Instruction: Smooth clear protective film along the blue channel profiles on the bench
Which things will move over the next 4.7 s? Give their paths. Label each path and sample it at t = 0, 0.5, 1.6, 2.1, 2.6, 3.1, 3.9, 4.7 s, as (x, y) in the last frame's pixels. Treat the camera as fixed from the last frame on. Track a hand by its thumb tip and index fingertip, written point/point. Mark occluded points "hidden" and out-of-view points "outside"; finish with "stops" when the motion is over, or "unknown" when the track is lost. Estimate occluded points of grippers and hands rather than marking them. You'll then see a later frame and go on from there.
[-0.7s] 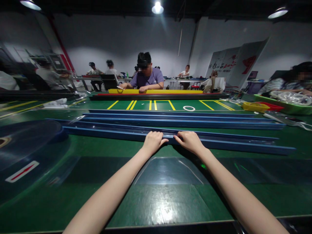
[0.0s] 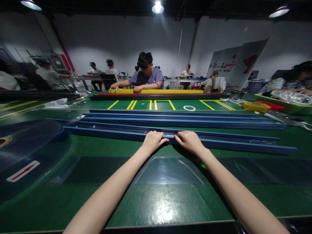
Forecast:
long blue channel profile with clear film: (173, 138) (173, 138) (184, 138) (185, 138) (185, 138) (185, 138) (185, 139) (190, 138)
right hand: (175, 136)/(179, 140) (177, 133)/(177, 131) (197, 132)/(196, 133) (182, 132)/(181, 131) (182, 132)/(181, 132) (182, 132)/(180, 131) (183, 133)/(182, 133) (194, 131)/(193, 133)

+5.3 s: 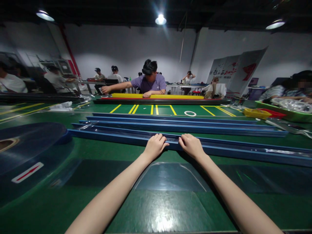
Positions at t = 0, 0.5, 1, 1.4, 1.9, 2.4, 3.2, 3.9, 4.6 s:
right hand: (179, 138)/(181, 142) (180, 136)/(182, 142) (181, 136)/(184, 142) (189, 137)/(193, 144) (192, 138)/(196, 144) (191, 138)/(194, 145) (181, 139)/(185, 143) (178, 140)/(182, 146) (183, 137)/(184, 137)

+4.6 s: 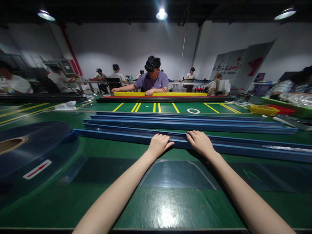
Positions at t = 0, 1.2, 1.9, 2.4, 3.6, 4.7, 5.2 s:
long blue channel profile with clear film: (197, 142) (200, 143) (203, 143) (209, 144) (207, 144) (213, 145) (212, 145)
right hand: (187, 135)/(187, 135) (187, 135)/(187, 136) (190, 135)/(191, 139) (202, 134)/(202, 140) (185, 136)/(185, 136) (201, 133)/(202, 139) (198, 133)/(201, 139)

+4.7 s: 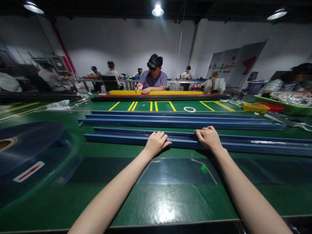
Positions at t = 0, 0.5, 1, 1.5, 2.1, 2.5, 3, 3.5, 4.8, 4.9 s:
long blue channel profile with clear film: (207, 142) (207, 142) (206, 142) (207, 142) (210, 143) (210, 143) (209, 143) (209, 143) (215, 143) (215, 143)
right hand: (196, 131)/(197, 136) (194, 131)/(197, 137) (180, 134)/(181, 133) (183, 133)/(184, 137) (194, 131)/(196, 137) (189, 131)/(191, 133) (185, 133)/(186, 136) (183, 134)/(184, 137) (197, 133)/(195, 134) (197, 133)/(195, 134)

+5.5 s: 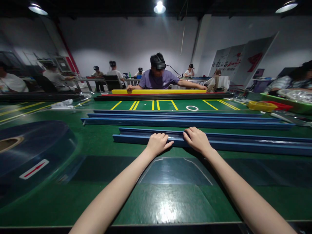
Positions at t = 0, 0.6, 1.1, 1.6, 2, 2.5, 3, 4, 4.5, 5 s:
long blue channel profile with clear film: (219, 142) (215, 142) (209, 143) (207, 142) (208, 142) (205, 143) (204, 143) (200, 144) stops
left hand: (173, 142)/(166, 140) (163, 145)/(157, 140) (155, 144)/(149, 142) (154, 144)/(149, 142) (150, 143)/(144, 141) (148, 139)/(143, 141) (136, 133)/(134, 138) (123, 136)/(124, 138) stops
right hand: (184, 133)/(185, 134) (188, 134)/(187, 136) (189, 135)/(187, 135) (189, 135)/(187, 135) (186, 135)/(187, 134) (184, 136)/(185, 133) (178, 139)/(183, 144) (174, 146)/(180, 149) (173, 147)/(177, 147) (173, 146)/(177, 147)

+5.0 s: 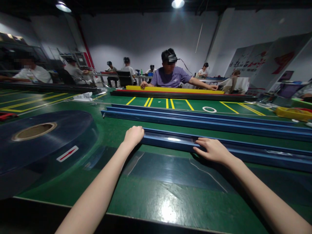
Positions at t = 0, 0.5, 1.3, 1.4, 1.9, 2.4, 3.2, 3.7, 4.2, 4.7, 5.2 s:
long blue channel profile with clear film: (226, 149) (226, 149) (217, 147) (215, 146) (212, 146) (211, 145) (221, 147) (222, 148) (226, 146) (227, 144) (221, 139)
left hand: (141, 129)/(141, 133) (140, 130)/(141, 133) (138, 130)/(138, 133) (136, 130)/(137, 133) (134, 130)/(135, 133) (134, 130)/(136, 133) (149, 128)/(150, 128) (155, 130)/(153, 132) (146, 127)/(146, 129) (137, 124)/(137, 126) (156, 126)/(153, 126)
right hand: (194, 148)/(196, 148) (194, 148)/(197, 149) (172, 145)/(175, 145) (169, 145)/(172, 145) (154, 143)/(160, 142) (146, 141)/(151, 140) (177, 137)/(175, 138) (180, 134)/(180, 138) (196, 136)/(196, 137) (213, 137)/(215, 138) (204, 132)/(206, 136)

